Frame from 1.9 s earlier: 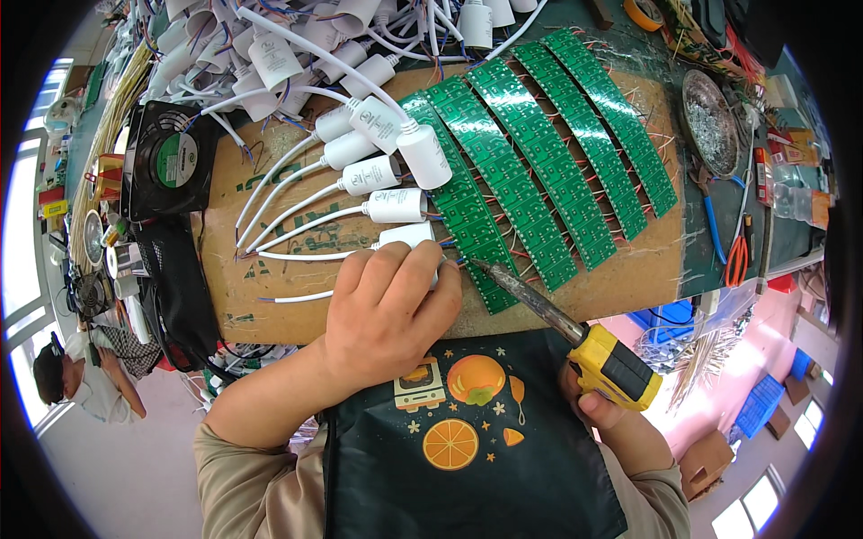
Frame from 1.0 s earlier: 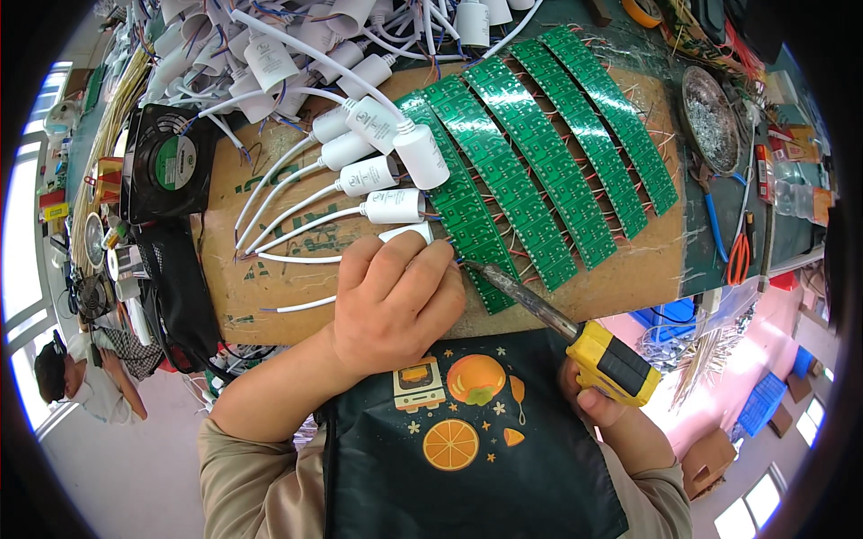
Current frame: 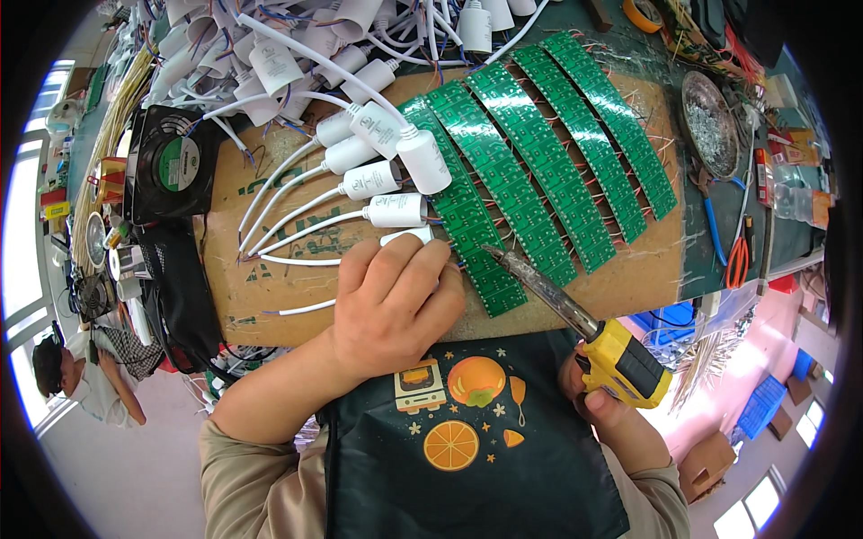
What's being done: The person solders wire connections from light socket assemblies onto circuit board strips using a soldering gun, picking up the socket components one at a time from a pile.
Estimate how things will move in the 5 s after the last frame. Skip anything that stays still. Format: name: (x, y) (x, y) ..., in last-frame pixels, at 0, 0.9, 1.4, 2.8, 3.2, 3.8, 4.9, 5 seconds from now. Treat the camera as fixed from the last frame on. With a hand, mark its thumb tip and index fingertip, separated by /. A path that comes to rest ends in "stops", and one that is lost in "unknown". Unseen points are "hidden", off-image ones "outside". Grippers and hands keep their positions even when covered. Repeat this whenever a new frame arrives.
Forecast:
yellow soldering gun: (612, 353) (646, 322) (654, 275) (643, 288) (654, 288) (630, 344) (602, 373) (601, 373)
white light socket with cable: (413, 275) (443, 248) stops
white light socket with cable: hidden hidden hidden hidden hidden (424, 309) (426, 292) (426, 292)
left hand: (442, 289)/(449, 271) (390, 241)/(397, 209) unknown
right hand: (585, 400)/(578, 376) (616, 380)/(606, 298) (627, 329)/(615, 264) (617, 340)/(606, 278) (624, 347)/(612, 270) (606, 394)/(593, 346) (568, 411)/(579, 401) (569, 413)/(578, 400)

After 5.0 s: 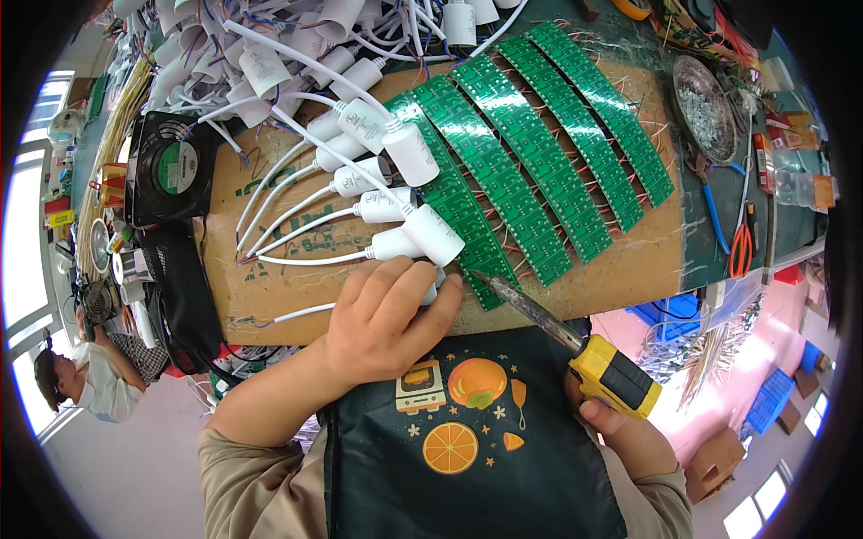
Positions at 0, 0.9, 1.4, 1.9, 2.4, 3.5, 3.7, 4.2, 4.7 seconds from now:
yellow soldering gun: (603, 368) (602, 365) (608, 368) (608, 371) (604, 371) (605, 367) (604, 368) (643, 354) (748, 221)
right hand: (570, 410)/(580, 396) (571, 405)/(577, 394) (576, 407)/(579, 395) (575, 409)/(578, 399) (573, 410)/(581, 401) (578, 409)/(580, 397) (574, 410)/(578, 398) (609, 405)/(601, 362) (722, 232)/(721, 208)

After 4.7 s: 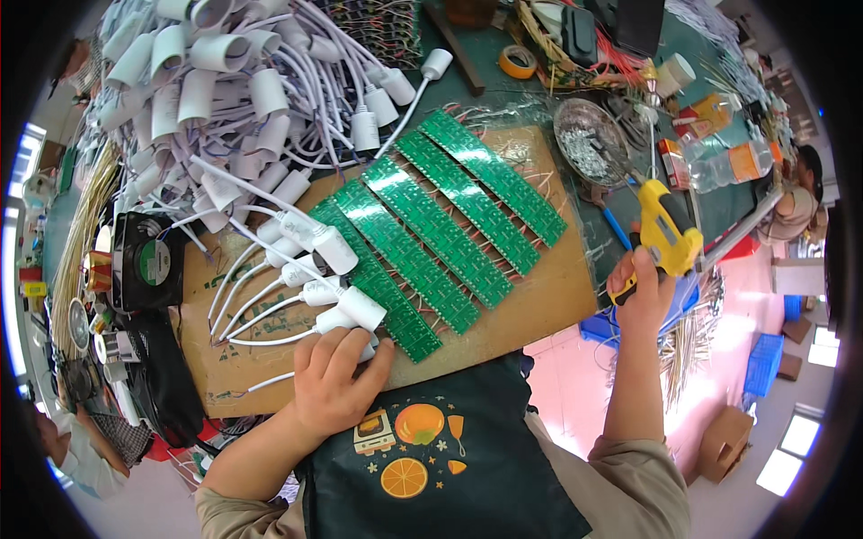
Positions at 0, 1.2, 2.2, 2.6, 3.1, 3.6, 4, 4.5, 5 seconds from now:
yellow soldering gun: (661, 222) (603, 231) (622, 232) (583, 345) (542, 402) (538, 399) (536, 398) (546, 399) (550, 401)
white light socket with cable: hidden hidden hidden (375, 385) (377, 362) stops
right hand: (634, 242)/(633, 220) (585, 269)/(571, 228) (603, 272)/(578, 227) (569, 395)/(545, 330) (529, 440)/(526, 420) (527, 436)/(527, 420) (526, 436)/(525, 417) (531, 440)/(532, 422) (536, 440)/(536, 428)

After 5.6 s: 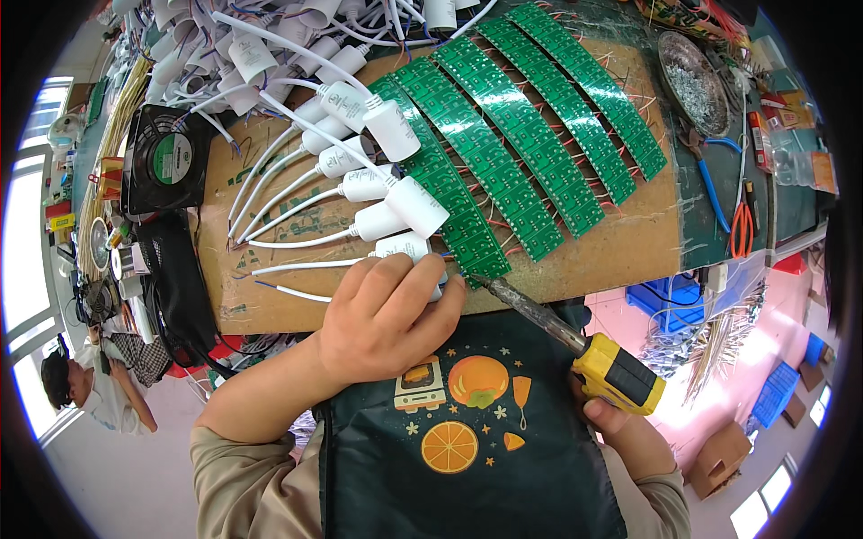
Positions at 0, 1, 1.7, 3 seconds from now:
yellow soldering gun: (605, 365) (673, 337) (729, 140) (735, 133)
left hand: (430, 302)/(456, 280) (432, 310)/(462, 283) (435, 315)/(458, 285) (306, 226)/(295, 153)
right hand: (577, 405)/(579, 387) (646, 390)/(629, 323) (733, 153)/(710, 161) (652, 246)/(669, 181)

